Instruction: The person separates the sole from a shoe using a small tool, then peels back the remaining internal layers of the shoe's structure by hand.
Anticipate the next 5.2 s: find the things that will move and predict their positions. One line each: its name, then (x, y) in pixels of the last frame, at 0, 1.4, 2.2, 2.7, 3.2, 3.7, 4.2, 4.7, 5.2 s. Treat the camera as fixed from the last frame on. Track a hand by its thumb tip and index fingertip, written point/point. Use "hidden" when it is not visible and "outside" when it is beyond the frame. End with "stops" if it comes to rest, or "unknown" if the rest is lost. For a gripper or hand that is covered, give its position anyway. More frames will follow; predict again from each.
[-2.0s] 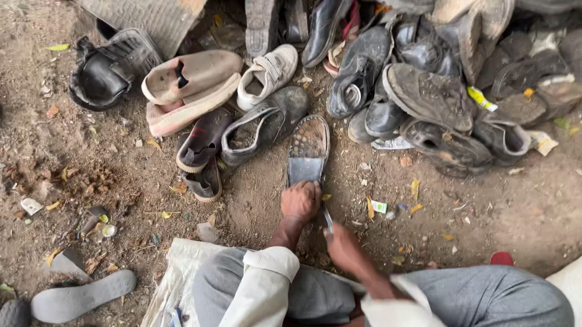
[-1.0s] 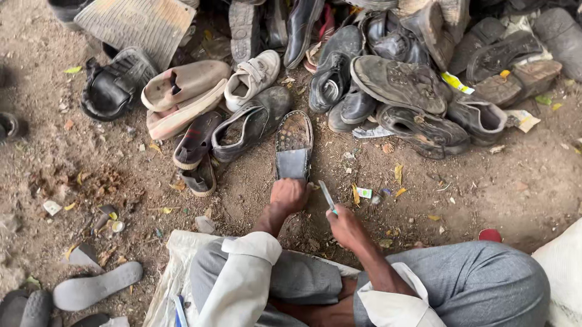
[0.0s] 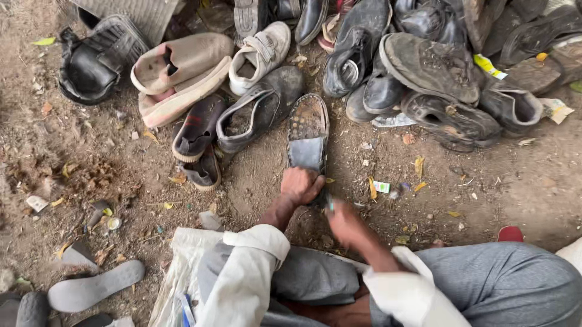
dark rubber shoe sole with honeycomb holes: (307, 145) (308, 148) (306, 146) (310, 150) (299, 157) (297, 153) (299, 154) (301, 150) (306, 150)
small knife with turquoise handle: (329, 203) (321, 212) (326, 208) (341, 208) (335, 214) (344, 200) (345, 202) (342, 211) (343, 218)
left hand: (322, 179)/(311, 185) (321, 170)/(315, 179) (329, 185)/(329, 166) (335, 204)/(330, 177) (338, 170)/(329, 174) (340, 154)/(333, 166) (341, 155)/(332, 168) (343, 154)/(335, 167) (345, 152)/(338, 165)
right hand: (327, 209)/(328, 213) (315, 218)/(314, 224) (324, 222)/(329, 217) (344, 220)/(347, 221) (336, 219)/(340, 227) (338, 205)/(339, 215) (338, 207)/(342, 213) (336, 216)/(340, 223) (338, 227)/(337, 230)

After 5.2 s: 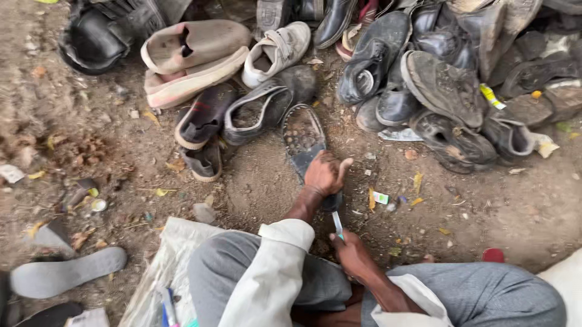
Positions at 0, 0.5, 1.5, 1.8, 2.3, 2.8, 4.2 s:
dark rubber shoe sole with honeycomb holes: (310, 153) (304, 151) (281, 195) (277, 192) (280, 188) (280, 183) (273, 198)
small knife with turquoise handle: (337, 225) (329, 220) (343, 201) (339, 203) (338, 210) (335, 218) (333, 198)
dark gray insole layer: (306, 160) (300, 157) (286, 195) (282, 192) (283, 188) (284, 183) (272, 193)
left hand: (350, 160)/(340, 173) (346, 156)/(336, 168) (345, 195)/(324, 179) (334, 175)/(322, 175) (331, 175)/(323, 179) (332, 172)/(324, 178) (331, 178)/(310, 165)
right hand: (332, 233)/(330, 237) (324, 227)/(324, 238) (338, 208)/(350, 210) (336, 210)/(347, 216) (337, 220)/(344, 224) (334, 228)/(340, 232) (330, 207)/(338, 212)

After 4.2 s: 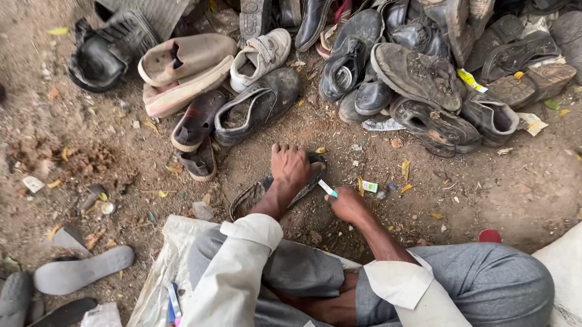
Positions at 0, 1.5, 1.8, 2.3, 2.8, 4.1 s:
dark rubber shoe sole with honeycomb holes: (270, 189) (269, 187) (271, 188) (289, 176) (296, 189) (297, 191)
small knife with turquoise handle: (329, 189) (318, 201) (319, 195) (333, 195) (324, 192) (320, 179)
dark gray insole layer: (269, 184) (270, 182) (271, 183) (284, 186) (298, 190) (298, 191)
left hand: (324, 167)/(304, 157) (315, 155)/(306, 155) (308, 149)/(303, 151) (295, 120)/(285, 136) (306, 153)/(289, 148) (293, 159)/(284, 154)
right hand: (326, 197)/(335, 202) (315, 207)/(320, 214) (314, 205)/(318, 214) (334, 210)/(337, 216) (323, 203)/(326, 206) (321, 191)/(324, 187)

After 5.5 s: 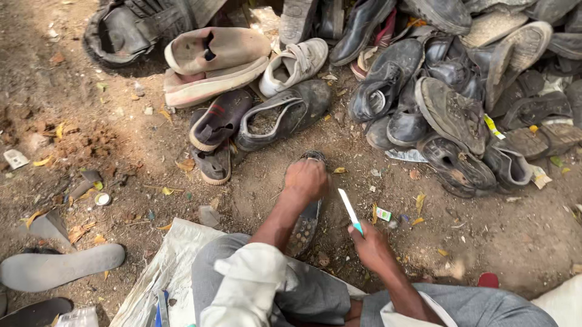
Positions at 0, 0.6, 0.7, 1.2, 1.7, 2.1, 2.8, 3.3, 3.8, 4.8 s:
dark rubber shoe sole with honeycomb holes: (308, 209) (305, 214) (307, 210) (310, 208) (311, 208) (312, 205) (311, 206) (311, 209) (310, 208) (316, 198)
small knife with turquoise handle: (352, 213) (343, 199) (341, 196) (334, 199) (333, 194) (342, 195) (325, 201) (327, 201) (326, 205) (329, 216)
left hand: (323, 173)/(313, 178) (322, 188)/(317, 179) (324, 185)/(319, 181) (325, 172)/(317, 173) (321, 172)/(313, 171) (320, 173)/(312, 173) (326, 171)/(314, 173) (321, 175)/(314, 174) (319, 180)/(312, 177) (316, 187)/(310, 184)
right hand: (350, 226)/(355, 232) (343, 212)/(343, 219) (344, 212)/(342, 209) (335, 208)/(335, 204) (332, 204)/(334, 206) (345, 205)/(351, 210) (322, 207)/(323, 205) (324, 210)/(327, 211) (321, 218)/(323, 216) (329, 225)/(331, 227)

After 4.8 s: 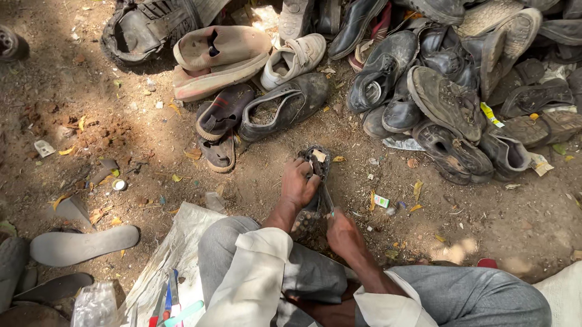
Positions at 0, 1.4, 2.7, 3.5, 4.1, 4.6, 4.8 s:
dark rubber shoe sole with honeycomb holes: (316, 189) (309, 191) (315, 189) (308, 194) (316, 186) (301, 189) (301, 189)
small knife with turquoise handle: (330, 207) (322, 204) (332, 226) (360, 205) (370, 205) (356, 199) (359, 201)
dark gray insole layer: (312, 198) (302, 202) (301, 196) outside hidden hidden hidden
small beige lining scrap: (318, 155) (318, 155) (318, 155) (318, 155) (320, 151) (320, 168) (277, 161)
left hand: (316, 178)/(310, 176) (311, 180)/(310, 169) (300, 174)/(306, 167) (24, 255)/(24, 255) (315, 154)/(307, 152) (313, 166)/(311, 171) (266, 170)/(269, 170)
right hand: (330, 215)/(332, 218) (328, 218)/(328, 218) (336, 237)/(340, 238) (358, 223)/(362, 216) (370, 218)/(377, 206) (358, 215)/(364, 207) (359, 215)/(365, 207)

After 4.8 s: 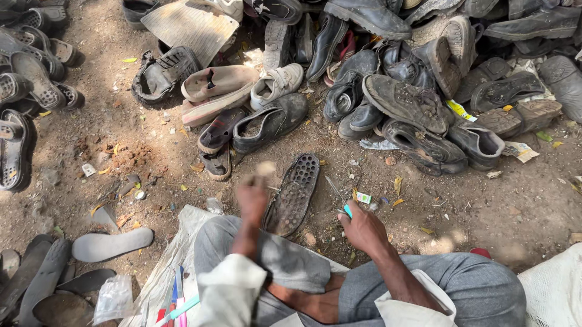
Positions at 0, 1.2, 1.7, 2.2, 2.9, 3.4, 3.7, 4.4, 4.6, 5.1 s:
dark rubber shoe sole with honeycomb holes: (293, 195) (286, 170) outside hidden hidden hidden hidden hidden hidden hidden
small knife with turquoise handle: (342, 202) (350, 186) (352, 187) (352, 197) (343, 193) (312, 185) (312, 184) (317, 196) stops
dusty black shoe with gray-edged opening: (270, 122) (270, 122) (270, 122) (274, 121) (314, 160) (319, 158) (321, 159) (322, 162) (323, 161) (324, 158)
left hand: (258, 178)/(262, 179) (279, 173)/(278, 171) (71, 77)/(69, 76) (268, 140)/(267, 135) (291, 185)/(292, 181) (303, 186)/(301, 184) (302, 185)/(301, 187) (302, 186)/(300, 186) (299, 183)/(301, 185) (299, 180)/(301, 182)
right hand: (341, 214)/(350, 208) (346, 201)/(356, 192) (345, 199)/(356, 192) (346, 205)/(355, 197) (348, 204)/(351, 201) (323, 202)/(327, 195) (321, 202)/(323, 198) (322, 209)/(324, 208) (323, 217)/(326, 215) (319, 214)/(323, 218)

